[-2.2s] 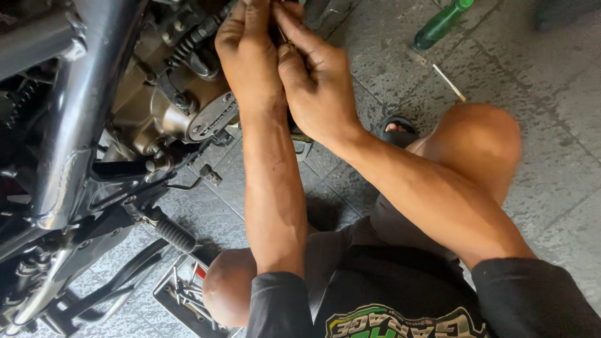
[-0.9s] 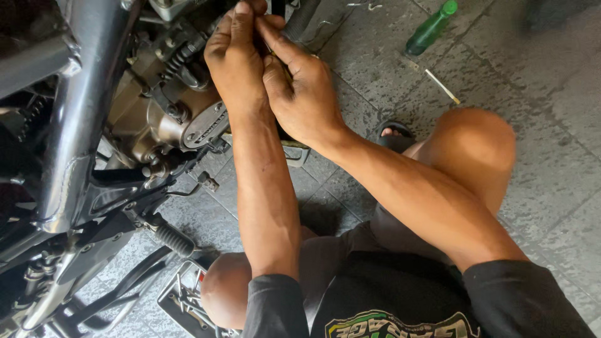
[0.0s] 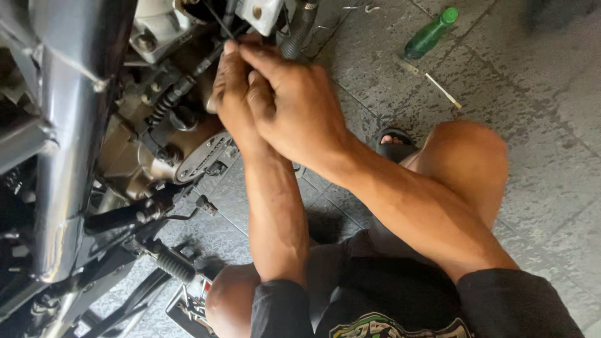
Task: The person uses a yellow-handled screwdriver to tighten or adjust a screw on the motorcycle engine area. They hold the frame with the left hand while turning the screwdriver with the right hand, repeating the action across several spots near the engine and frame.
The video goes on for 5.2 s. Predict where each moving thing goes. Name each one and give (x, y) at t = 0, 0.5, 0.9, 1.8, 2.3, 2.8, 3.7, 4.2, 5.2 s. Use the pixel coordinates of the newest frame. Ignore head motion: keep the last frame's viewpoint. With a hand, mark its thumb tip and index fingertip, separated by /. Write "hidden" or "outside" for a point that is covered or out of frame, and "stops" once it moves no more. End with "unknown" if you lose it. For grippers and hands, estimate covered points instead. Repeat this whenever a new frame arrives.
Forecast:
yellow-handled screwdriver: (252, 66) (248, 75) (245, 82) (247, 71) (253, 81) (247, 86) (248, 88) (249, 71) (251, 80)
left hand: (228, 51)/(252, 45) (221, 57)/(247, 59) (224, 60)/(247, 55) (223, 58)/(244, 47) (220, 59)/(244, 49) (220, 60)/(244, 53) (218, 62)/(241, 59) (225, 60)/(246, 50) (220, 59)/(247, 54)
right hand: (258, 81)/(243, 47) (264, 100)/(248, 67) (253, 92)/(239, 60) (251, 88)/(239, 61) (252, 93)/(237, 63) (251, 96)/(236, 62) (257, 108)/(242, 76) (254, 90)/(237, 64) (261, 99)/(247, 73)

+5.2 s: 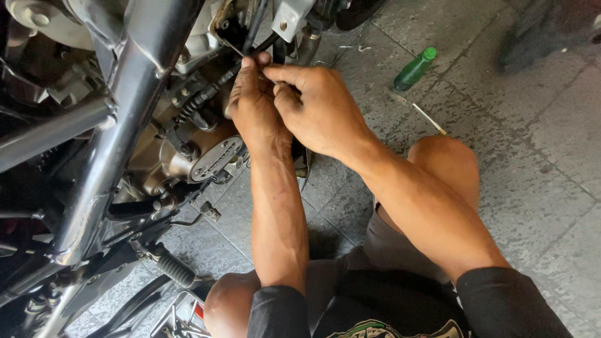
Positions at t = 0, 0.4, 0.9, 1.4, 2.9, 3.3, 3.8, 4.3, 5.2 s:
yellow-handled screwdriver: (269, 78) (265, 61) (256, 11) outside (259, 1) outside outside outside (324, 39)
left hand: (243, 63)/(265, 60) (255, 62)/(272, 56) (293, 70)/(311, 72) (224, 88)/(231, 85) (280, 194)/(278, 188) (153, 232)/(137, 241) (164, 224)/(145, 232) (165, 223)/(149, 232) (167, 216)/(150, 221)
right hand: (278, 88)/(267, 69) (264, 62)/(257, 53) (253, 33)/(239, 13) outside (245, 13)/(243, 10) (236, 7)/(234, 2) (213, 5)/outside (219, 12)/(218, 7) (310, 43)/(296, 43)

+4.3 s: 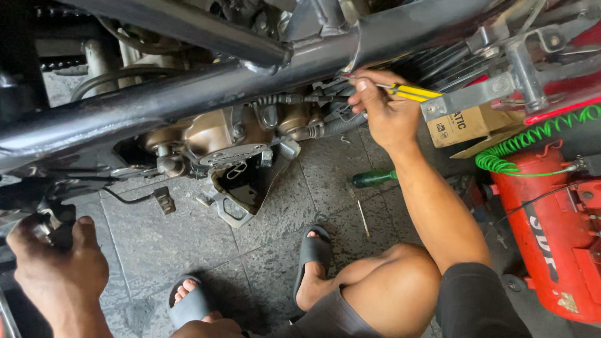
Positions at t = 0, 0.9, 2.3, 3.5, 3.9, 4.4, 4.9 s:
yellow-handled screwdriver: (389, 87) (421, 161) (352, 135) (358, 140) (346, 127) (337, 143) (339, 147)
left hand: (83, 228)/(44, 231) (98, 222)/(63, 217) (84, 211)/(47, 213) (347, 102)/(342, 109) (334, 96)/(333, 102) (335, 103)/(328, 114) (335, 104)/(331, 108)
right hand: (361, 81)/(358, 75) (408, 156)/(393, 146) (342, 149)/(348, 120) (353, 143)/(357, 126) (346, 136)/(347, 111) (339, 143)/(338, 120) (337, 147)/(338, 123)

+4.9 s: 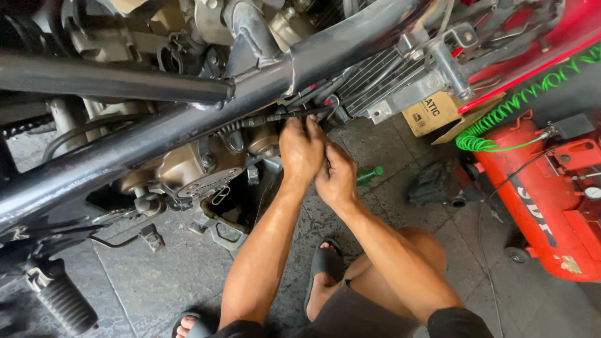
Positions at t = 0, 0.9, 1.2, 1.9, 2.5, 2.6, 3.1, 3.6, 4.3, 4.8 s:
yellow-handled screwdriver: (325, 156) (320, 150) (324, 150) (325, 142) (320, 138) (319, 143) (320, 156) (327, 167) (342, 157) (328, 156)
left hand: (313, 115)/(310, 120) (311, 113)/(310, 120) (309, 113)/(311, 122) (313, 111)/(313, 121) (305, 106)/(312, 112) (299, 108)/(306, 109) (296, 111)/(303, 112) (307, 126)/(314, 124) (317, 124)/(320, 130) (313, 127)/(320, 134)
right hand: (323, 156)/(319, 133) (322, 150)/(319, 125) (323, 148)/(315, 122) (325, 148)/(321, 120) (321, 142)/(317, 118) (318, 143)/(312, 121) (317, 147)/(306, 126) (327, 161)/(313, 139) (345, 150)/(325, 131) (331, 162)/(321, 135)

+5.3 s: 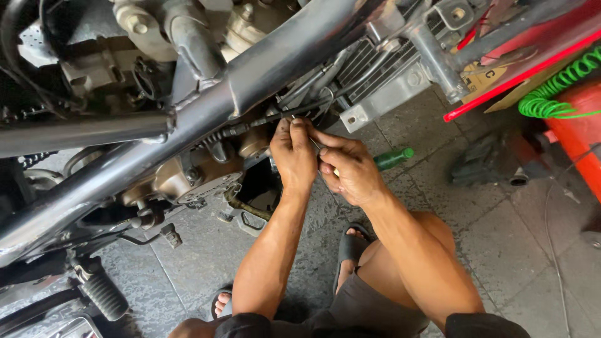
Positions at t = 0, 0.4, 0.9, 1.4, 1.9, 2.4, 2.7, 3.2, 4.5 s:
yellow-handled screwdriver: (324, 158) (325, 151) (324, 162) (327, 141) (324, 148) (327, 138) (326, 145) (329, 132) (334, 137)
left hand: (297, 120)/(306, 130) (299, 121)/(311, 129) (297, 126)/(308, 134) (301, 119)/(311, 125) (299, 121)/(312, 130) (302, 117)/(314, 120) (302, 121)/(315, 127) (307, 113)/(319, 118) (302, 115)/(313, 117)
right hand: (325, 152)/(308, 129) (330, 151)/(313, 132) (326, 160)/(308, 136) (334, 147)/(314, 126) (328, 155)/(312, 131) (335, 146)/(320, 123) (332, 152)/(316, 126) (340, 140)/(325, 118) (340, 135)/(314, 118)

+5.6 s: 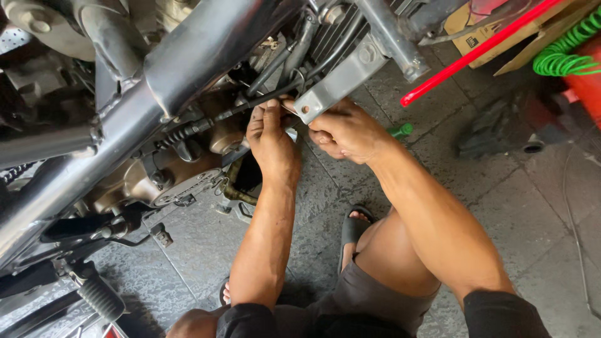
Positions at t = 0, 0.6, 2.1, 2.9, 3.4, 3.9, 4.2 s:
yellow-handled screwdriver: (299, 115) (291, 123) (303, 119) (300, 127) (303, 130) (300, 130) (295, 132)
right hand: (313, 124)/(287, 107) (296, 124)/(278, 96) (304, 130)/(286, 108) (306, 135)/(280, 109) (306, 139)/(291, 112) (299, 141)/(285, 113) (298, 139)/(282, 111)

